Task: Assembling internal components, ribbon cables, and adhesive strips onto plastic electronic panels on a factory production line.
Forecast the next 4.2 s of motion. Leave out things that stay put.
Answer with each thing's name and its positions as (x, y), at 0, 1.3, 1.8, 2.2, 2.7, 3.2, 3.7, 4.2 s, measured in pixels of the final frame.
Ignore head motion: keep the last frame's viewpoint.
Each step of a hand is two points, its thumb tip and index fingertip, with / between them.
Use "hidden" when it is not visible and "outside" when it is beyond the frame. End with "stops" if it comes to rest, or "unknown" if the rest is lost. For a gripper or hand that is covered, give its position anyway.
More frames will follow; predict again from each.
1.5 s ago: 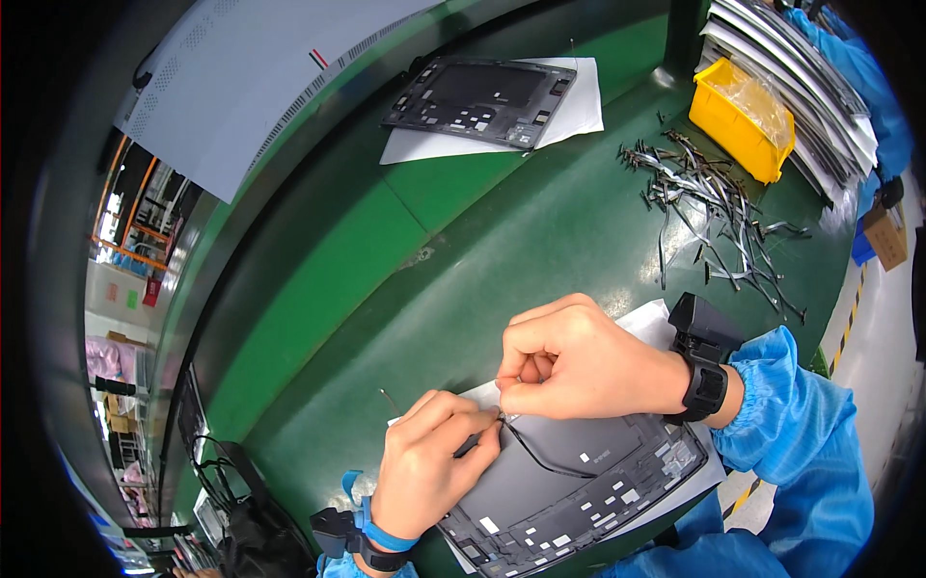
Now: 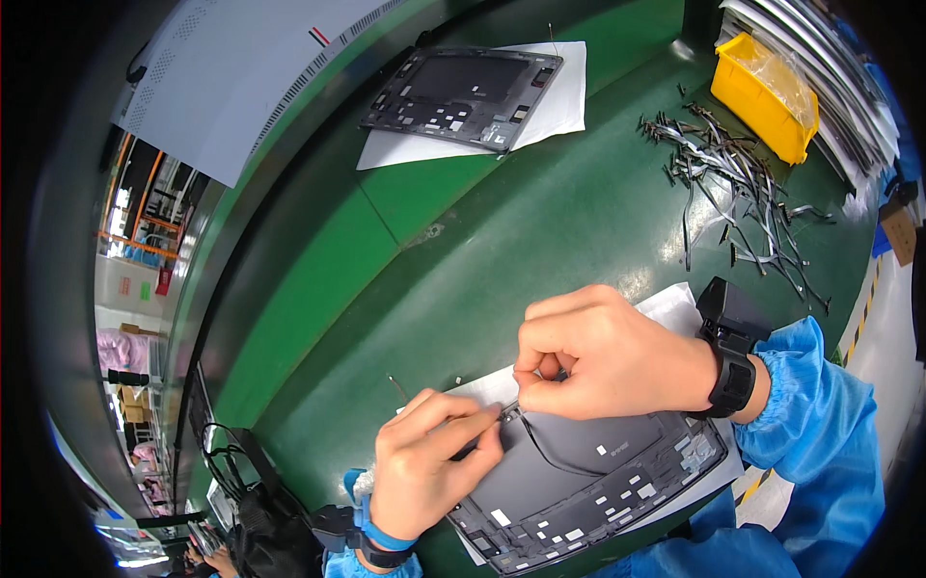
black plastic panel on white sheet: (582, 474) (585, 463) (547, 436) (311, 315) (260, 324) stops
black plastic panel on white sheet: (463, 97) (463, 97) (463, 97) (463, 97) (435, 153) (450, 136) (466, 142) (534, 355)
thin black ribbon cable: (550, 458) (563, 458) (530, 430) hidden hidden hidden hidden hidden
left hand: (488, 428)/(491, 413) (516, 418)/(507, 420) (448, 421)/(419, 406) (264, 311)/(257, 311) (355, 169)/(331, 161) (386, 212)/(352, 182) (326, 212)/(347, 207) (396, 356)/(399, 392)
right hand: (531, 385)/(547, 377) (553, 389)/(563, 392) (569, 251)/(570, 242) (560, 255)/(564, 250) (572, 216)/(576, 180) (507, 91)/(542, 96) (530, 128)/(534, 131) (651, 364)/(629, 349)

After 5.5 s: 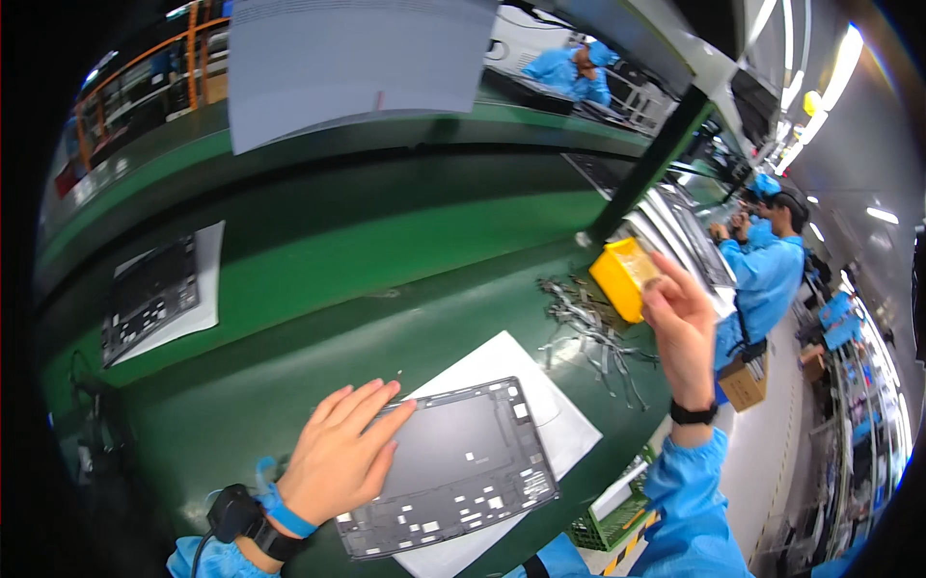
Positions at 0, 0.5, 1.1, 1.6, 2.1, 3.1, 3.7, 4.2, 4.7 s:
black plastic panel on white sheet: (446, 467) (440, 480) (436, 468) (436, 465) (435, 463) (466, 457) (490, 480) (497, 469) (327, 292)
thin black ribbon cable: (651, 286) (433, 454) (443, 452) (436, 453) (439, 452) (442, 463) (471, 493) (464, 487) hidden
left hand: (391, 449)/(409, 407) (351, 466)/(346, 470) (413, 457)/(410, 426) (408, 460)/(408, 427) (410, 453)/(411, 419) (408, 438)/(410, 427) (424, 491)/(400, 473) (429, 461)/(400, 467) (297, 255)/(287, 252)
right hand: (648, 297)/(648, 258) (429, 421)/(424, 412) (431, 426)/(423, 416) (434, 421)/(428, 412) (436, 418)/(425, 407) (445, 437)/(449, 423) (476, 350)/(479, 353) (477, 336)/(472, 337) (460, 329)/(460, 335)

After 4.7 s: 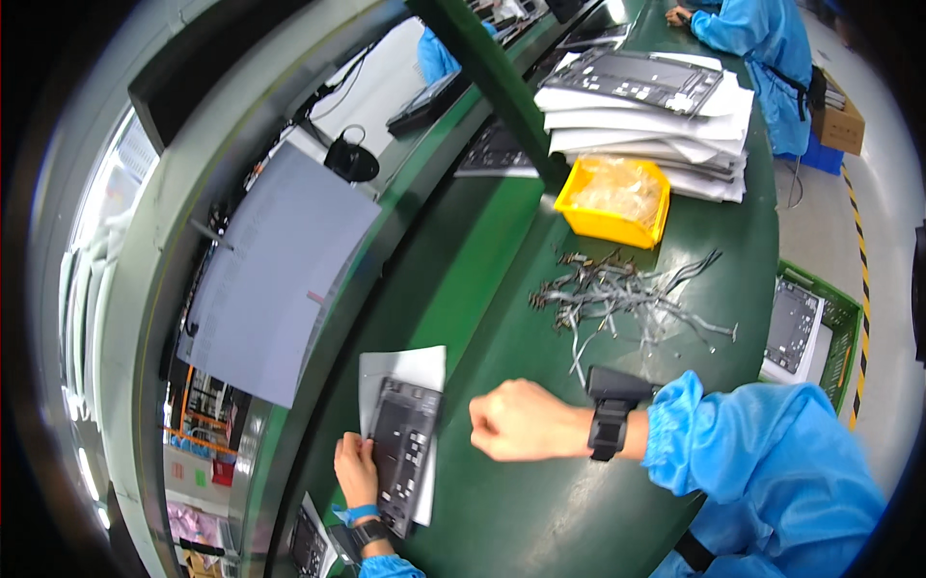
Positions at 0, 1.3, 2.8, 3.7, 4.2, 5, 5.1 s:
black plastic panel on white sheet: (402, 451) (358, 460) stops
black plastic panel on white sheet: (499, 149) (499, 149) (490, 170) (465, 233) (447, 402) (550, 507) (555, 506)
thin black ribbon cable: hidden (607, 270) hidden (597, 451) (589, 396) (543, 353) (551, 356)
left hand: (368, 441)/(361, 445) (476, 369)/(470, 360) (534, 202)/(519, 195) (463, 293)/(461, 292) (468, 483)/(464, 483) (618, 487)/(613, 477) (540, 476)/(524, 469)
right hand: (481, 432)/(491, 430) (602, 268)/(600, 265) (561, 524)/(568, 516) (564, 492)/(566, 493) (551, 425)/(553, 418) (532, 342)/(517, 345) (536, 344)/(524, 352)

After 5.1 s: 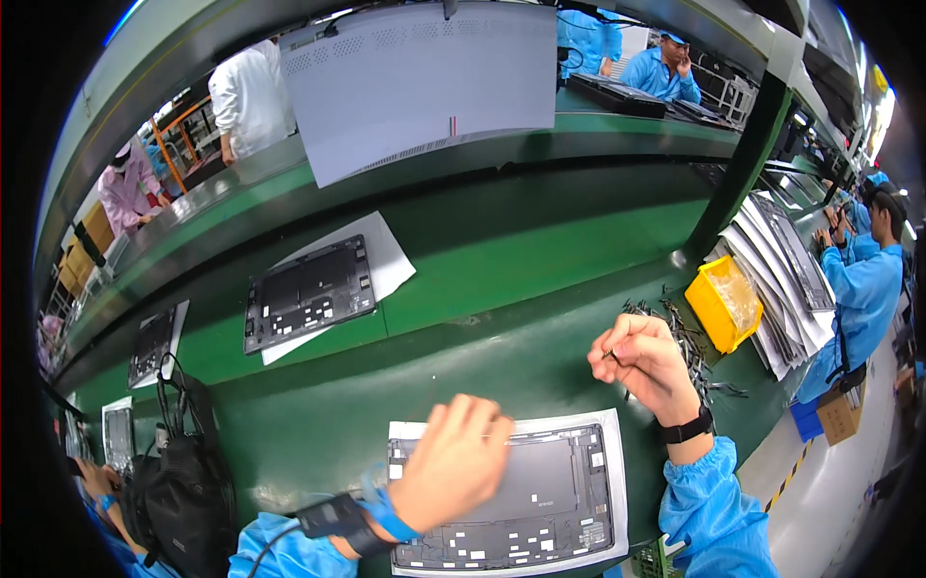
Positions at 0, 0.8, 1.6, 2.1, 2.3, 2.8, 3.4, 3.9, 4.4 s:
black plastic panel on white sheet: (503, 496) (504, 499) (517, 500) (532, 493) (534, 490) (531, 480) stops
thin black ribbon cable: (622, 363) (513, 487) (521, 483) (527, 477) (528, 476) (525, 469) (520, 470) stops
left hand: (507, 457)/(503, 440) (469, 447)/(475, 440) (481, 443)/(485, 439) (491, 471)/(506, 452) (496, 470)/(509, 449) (502, 448)/(499, 441) (501, 445)/(489, 439) stops
right hand: (618, 343)/(605, 340) (517, 453)/(520, 442) (524, 451)/(527, 443) (535, 446)/(546, 440) (537, 442)/(545, 433) (533, 437)/(536, 429) (526, 437)/(528, 428) stops

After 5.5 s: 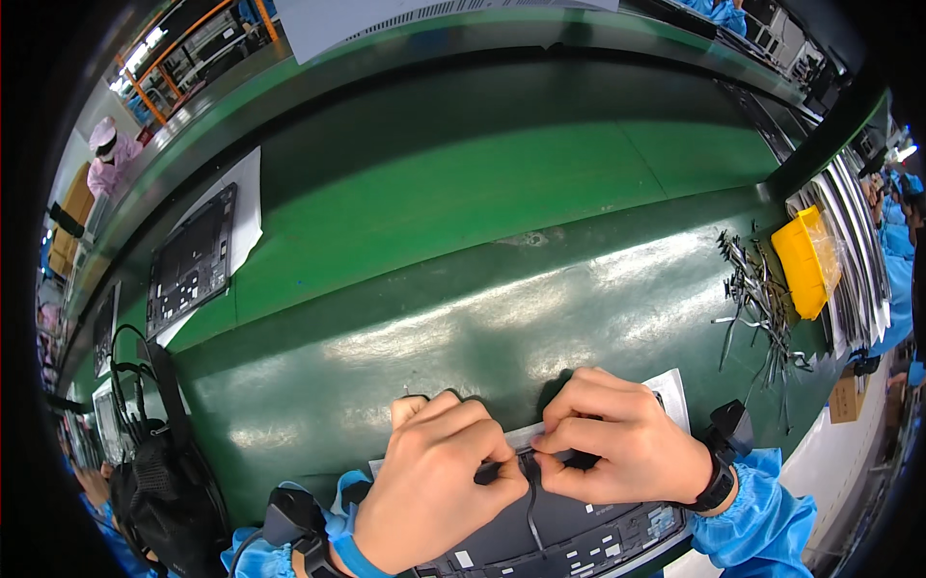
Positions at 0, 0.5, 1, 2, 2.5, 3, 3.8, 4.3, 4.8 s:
black plastic panel on white sheet: (547, 509) (545, 510) (548, 507) (546, 507) (546, 508) (553, 502) (555, 502) (555, 499) (543, 486)
thin black ribbon cable: (531, 506) (535, 503) (542, 501) (539, 496) (536, 497) (542, 493) (543, 495) (559, 485) (548, 475)
left hand: (499, 465)/(491, 466) (502, 470)/(492, 465) (506, 466)/(497, 462) (504, 466)/(498, 462) (507, 462)/(506, 462) (513, 457)/(514, 454) (521, 457)/(515, 456) (506, 467)/(489, 422) (494, 445)/(483, 426)
right hand: (549, 461)/(564, 450) (550, 456)/(566, 448) (554, 456)/(566, 447) (550, 452)/(568, 443) (549, 452)/(569, 446) (566, 444)/(565, 434) (562, 443)/(566, 438) (602, 387)/(610, 383) (565, 430)/(584, 424)

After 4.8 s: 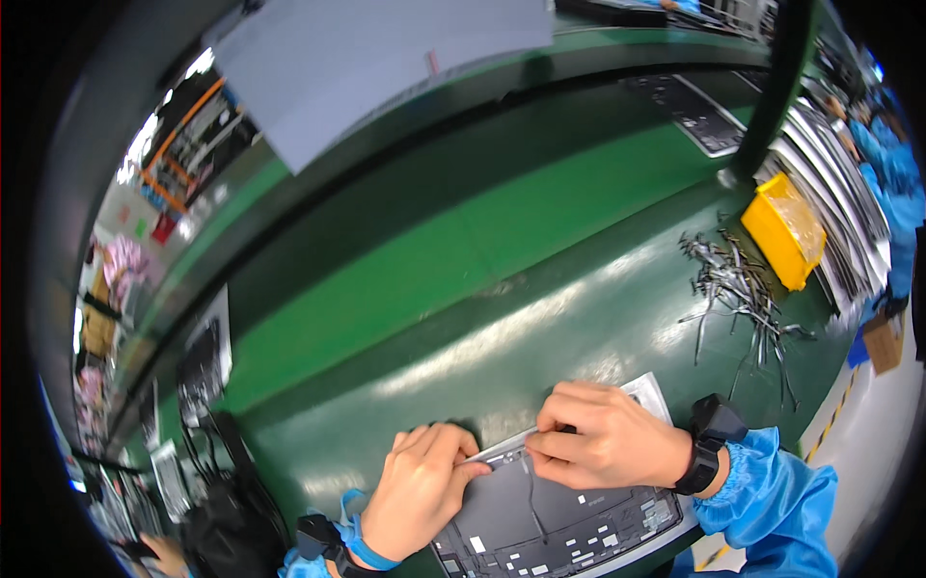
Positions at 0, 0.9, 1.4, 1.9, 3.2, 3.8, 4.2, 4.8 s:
black plastic panel on white sheet: (557, 503) (362, 241) stops
black plastic panel on white sheet: (692, 113) (692, 113) (694, 109) (678, 114) (543, 395) (581, 487) (577, 485) (570, 483)
thin black ribbon cable: hidden hidden hidden hidden (654, 260) (658, 287) (613, 428) (575, 482)
left hand: (486, 471)/(472, 457) (508, 159)/(501, 161) (686, 164)/(680, 157) (642, 164)/(659, 149) (547, 536)/(546, 519) (573, 424)/(544, 401) (542, 439)/(516, 433) (576, 445)/(559, 443)
right hand: (540, 454)/(555, 448) (497, 413)/(514, 413) (561, 413)/(579, 418) (600, 328)/(614, 337) (647, 270)/(639, 241) (658, 294)/(646, 272) (585, 406)/(581, 396) (590, 435)/(574, 430)

